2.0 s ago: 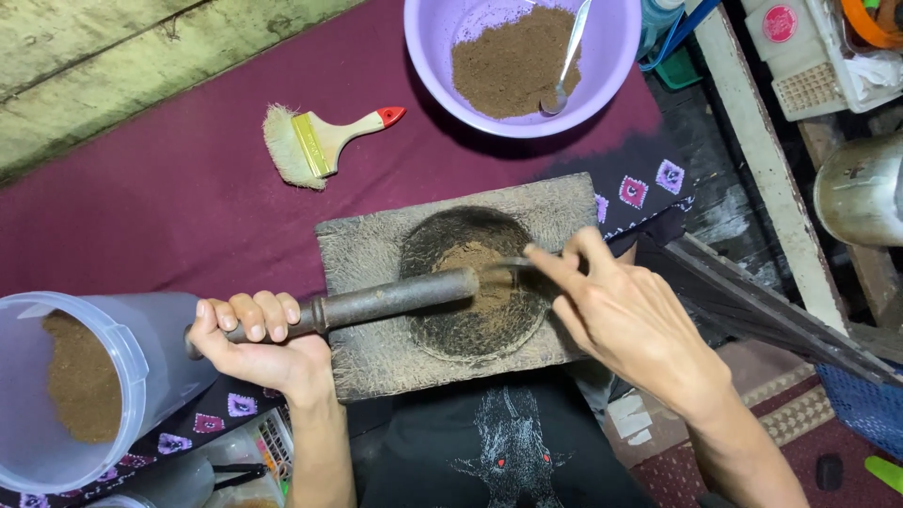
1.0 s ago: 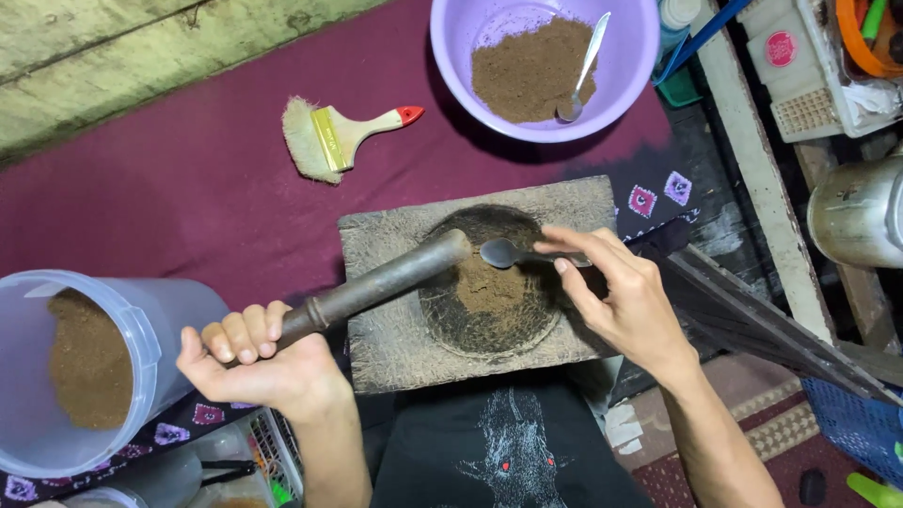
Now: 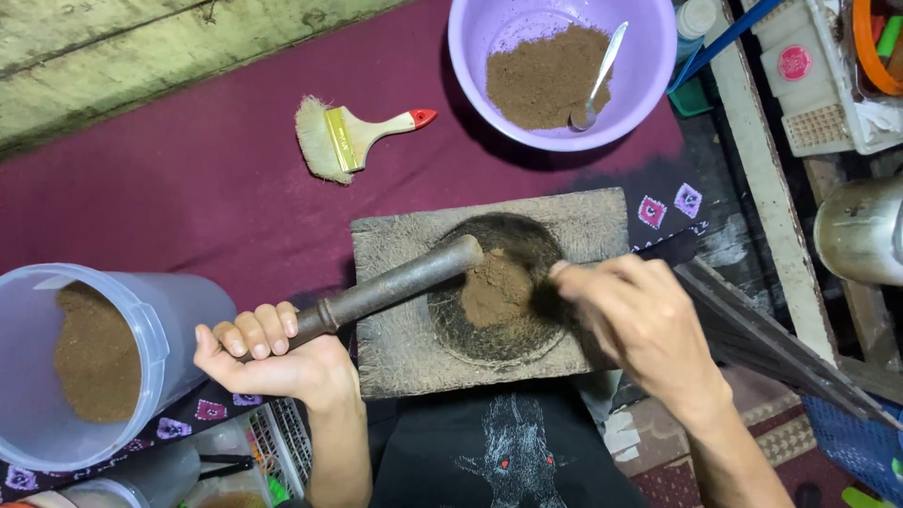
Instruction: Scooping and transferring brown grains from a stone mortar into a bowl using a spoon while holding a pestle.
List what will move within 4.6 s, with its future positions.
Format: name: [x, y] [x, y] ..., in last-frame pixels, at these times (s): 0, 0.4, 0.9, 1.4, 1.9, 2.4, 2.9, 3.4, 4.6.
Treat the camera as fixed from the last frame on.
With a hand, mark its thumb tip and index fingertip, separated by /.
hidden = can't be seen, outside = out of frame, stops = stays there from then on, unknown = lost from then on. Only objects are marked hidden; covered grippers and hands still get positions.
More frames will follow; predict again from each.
dark metal pestle: [356, 302] [354, 302] [357, 302] [381, 329] [459, 346] [488, 365] [493, 358] [471, 361] [478, 338]
dark metal spoon: [553, 279] [543, 313] [520, 331] [524, 301] [529, 331] [537, 290] [535, 321] [529, 299] [571, 340]
left hand: [201, 335]/[240, 360] [205, 336]/[244, 352] [208, 337]/[244, 355] [241, 368]/[272, 401] [424, 362]/[435, 397] [461, 392]/[460, 427] [477, 383]/[463, 412] [445, 401]/[441, 433] [473, 346]/[475, 384]
right hand: [583, 292]/[556, 289] [561, 336]/[549, 309] [538, 361]/[523, 334] [527, 328]/[527, 307] [543, 354]/[534, 340] [548, 316]/[546, 308] [545, 333]/[545, 337] [533, 330]/[533, 318] [586, 387]/[582, 353]

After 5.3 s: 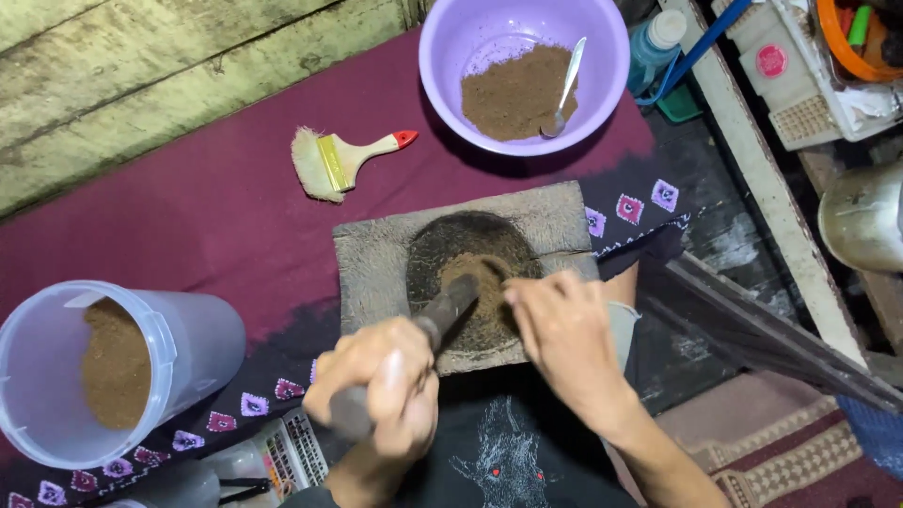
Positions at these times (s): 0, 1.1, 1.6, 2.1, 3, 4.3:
dark metal pestle: [420, 333] [431, 311] [432, 315] [430, 303] [426, 322] [417, 340]
dark metal spoon: [504, 281] [511, 312] [536, 276] [533, 302] [525, 277] [494, 292]
left hand: [415, 360]/[364, 395] [428, 345]/[378, 336] [432, 312]/[433, 349] [421, 319]/[419, 344] [426, 361]/[400, 349] [388, 380]/[399, 407]
right hand: [513, 300]/[512, 292] [523, 356]/[516, 319] [556, 279]/[550, 270] [547, 332]/[544, 316] [538, 286]/[534, 274] [503, 333]/[492, 304]

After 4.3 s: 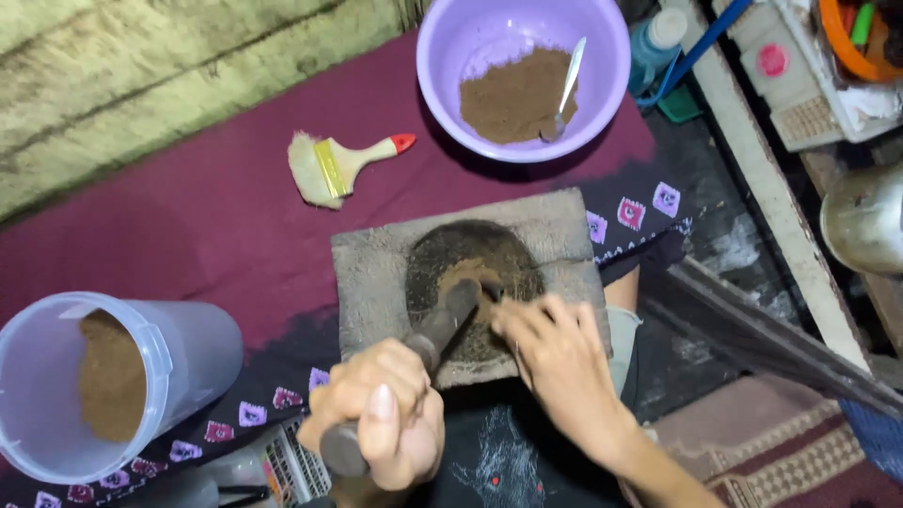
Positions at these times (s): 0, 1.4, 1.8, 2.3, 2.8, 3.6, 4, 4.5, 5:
dark metal pestle: [418, 353] [429, 341] [430, 346] [431, 355] [431, 352] [427, 346] [428, 317] stops
dark metal spoon: [495, 298] [506, 312] [495, 282] [506, 305] [505, 296] [507, 264] [509, 355] [509, 267] [508, 328]
left hand: [388, 395]/[400, 421] [406, 398]/[402, 412] [421, 378]/[404, 413] [418, 425]/[415, 433] [414, 376]/[411, 412] [436, 354]/[413, 399] [429, 308]/[427, 346] [453, 331]/[436, 372] [443, 317]/[415, 367]
right hand: [505, 339]/[493, 310] [524, 326]/[515, 314] [530, 303]/[500, 297] [516, 320]/[511, 308] [527, 320]/[509, 296] [520, 277]/[515, 263] [527, 391]/[519, 368] [524, 280]/[518, 265] [522, 346]/[527, 351]

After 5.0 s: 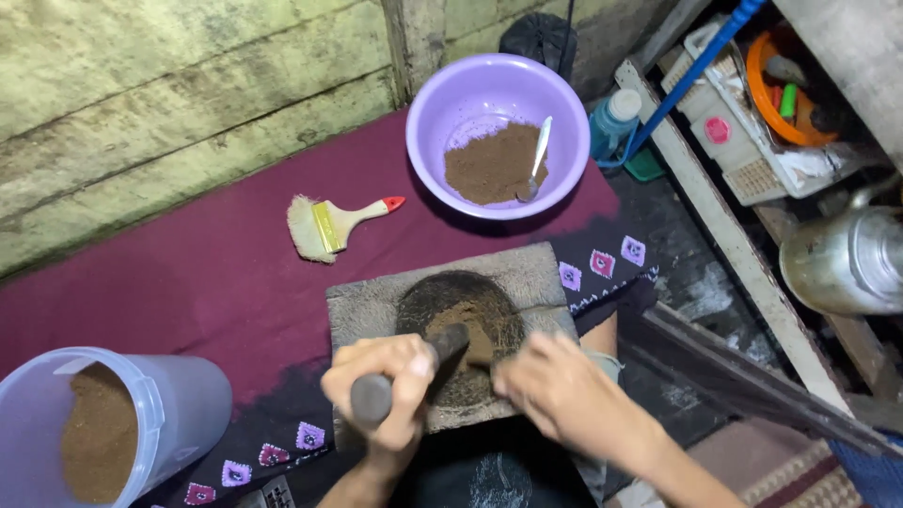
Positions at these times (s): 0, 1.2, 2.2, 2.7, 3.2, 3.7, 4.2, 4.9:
dark metal pestle: [420, 361] [421, 370] [428, 369] [430, 350] [428, 378] [416, 369] [394, 394] [409, 377]
dark metal spoon: [490, 370] [504, 312] [496, 302] [492, 392] [493, 310] [489, 388] [473, 325] [504, 328]
left hand: [429, 356]/[405, 402] [426, 362]/[421, 399] [433, 375]/[428, 409] [418, 327]/[425, 371] [422, 376]/[413, 409] [407, 378]/[401, 411] [378, 459]/[386, 462] [416, 381]/[408, 421]
right hand: [503, 386]/[508, 392] [512, 309]/[509, 303] [506, 308]/[503, 296] [491, 426]/[493, 413] [502, 318]/[501, 306] [520, 414]/[501, 412] [483, 352]/[479, 334] [519, 333]/[516, 326]

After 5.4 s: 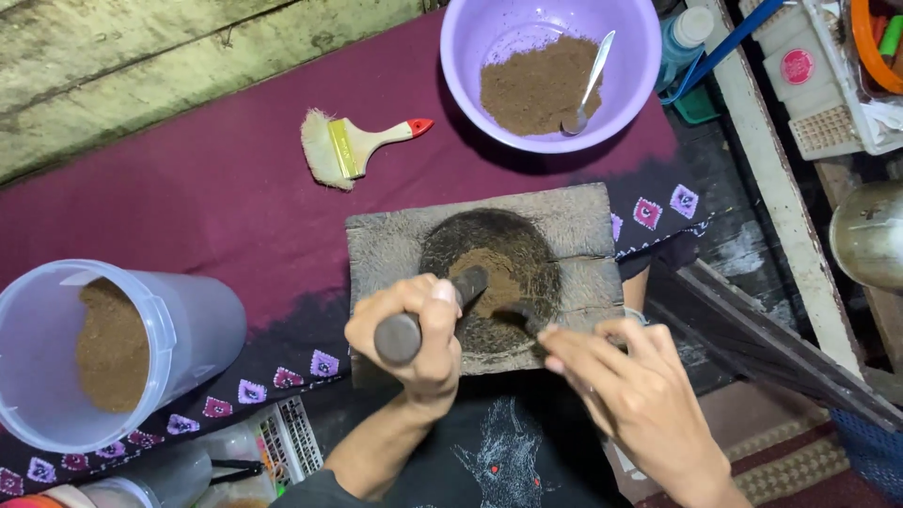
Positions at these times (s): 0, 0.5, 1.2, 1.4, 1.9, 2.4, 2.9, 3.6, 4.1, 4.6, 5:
dark metal pestle: [442, 302] [447, 323] [440, 340] [448, 320] [436, 297] [449, 335] [455, 317] [442, 325] [451, 310] [443, 332] [448, 310]
dark metal spoon: [533, 323] [543, 259] [522, 298] [558, 275] [518, 335] [537, 248] [513, 349] [535, 298] [531, 315] [552, 276] [521, 308]
left hand: [445, 291]/[446, 329] [457, 321]/[441, 364] [423, 401]/[426, 416] [453, 325]/[450, 353] [435, 294]/[433, 328] [456, 345]/[438, 385] [458, 294]/[446, 346] [447, 350]/[439, 355] [445, 300]/[452, 332] [442, 342]/[438, 376] [445, 316]/[459, 326]
right hand: [552, 369]/[542, 335] [567, 264]/[562, 252] [533, 305]/[532, 294] [578, 287]/[574, 281] [535, 370]/[529, 344] [558, 264]/[552, 243] [525, 385]/[519, 359] [551, 328]/[547, 303] [542, 341]/[540, 322] [571, 282]/[565, 267] [528, 344]/[528, 320]

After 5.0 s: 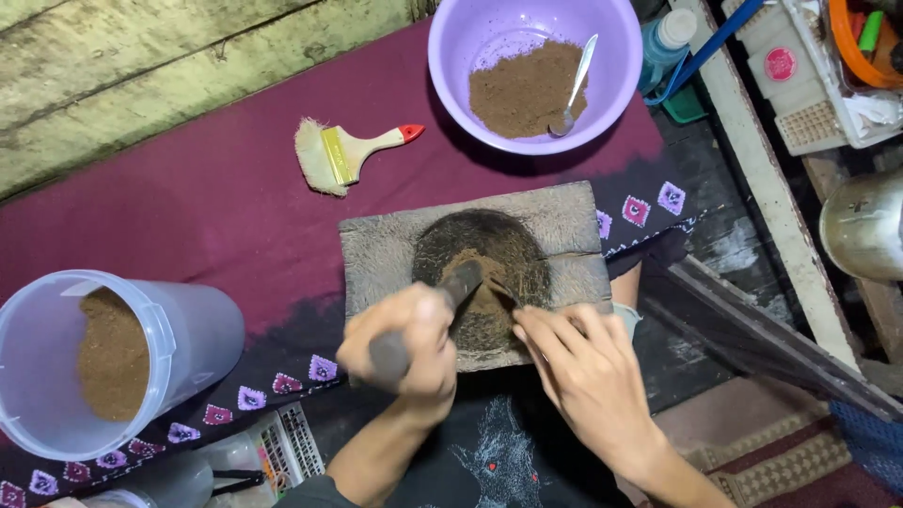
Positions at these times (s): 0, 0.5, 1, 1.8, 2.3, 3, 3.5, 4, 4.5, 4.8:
dark metal pestle: [437, 305] [435, 318] [434, 309] [418, 319] [431, 332] [428, 301] [435, 322] [429, 311] [424, 321] [433, 297]
dark metal spoon: [511, 303] [528, 272] [532, 295] [507, 295] [513, 279] [505, 325] [520, 269] [493, 309] [507, 281] [516, 342]
left hand: [435, 310]/[448, 321] [436, 327]/[433, 351] [422, 321]/[431, 347] [422, 347]/[394, 370] [435, 368]/[407, 393] [405, 289]/[408, 343] [428, 341]/[419, 374] [433, 336]/[393, 375] [399, 340]/[399, 377] [414, 293]/[411, 330]
right hand: [518, 338]/[517, 314] [544, 274]/[539, 262] [547, 331]/[545, 300] [515, 324]/[514, 306] [528, 308]/[522, 282] [516, 351]/[516, 335] [529, 282]/[529, 271] [510, 325]/[506, 323] [510, 309]/[517, 299] [534, 374]/[525, 353]

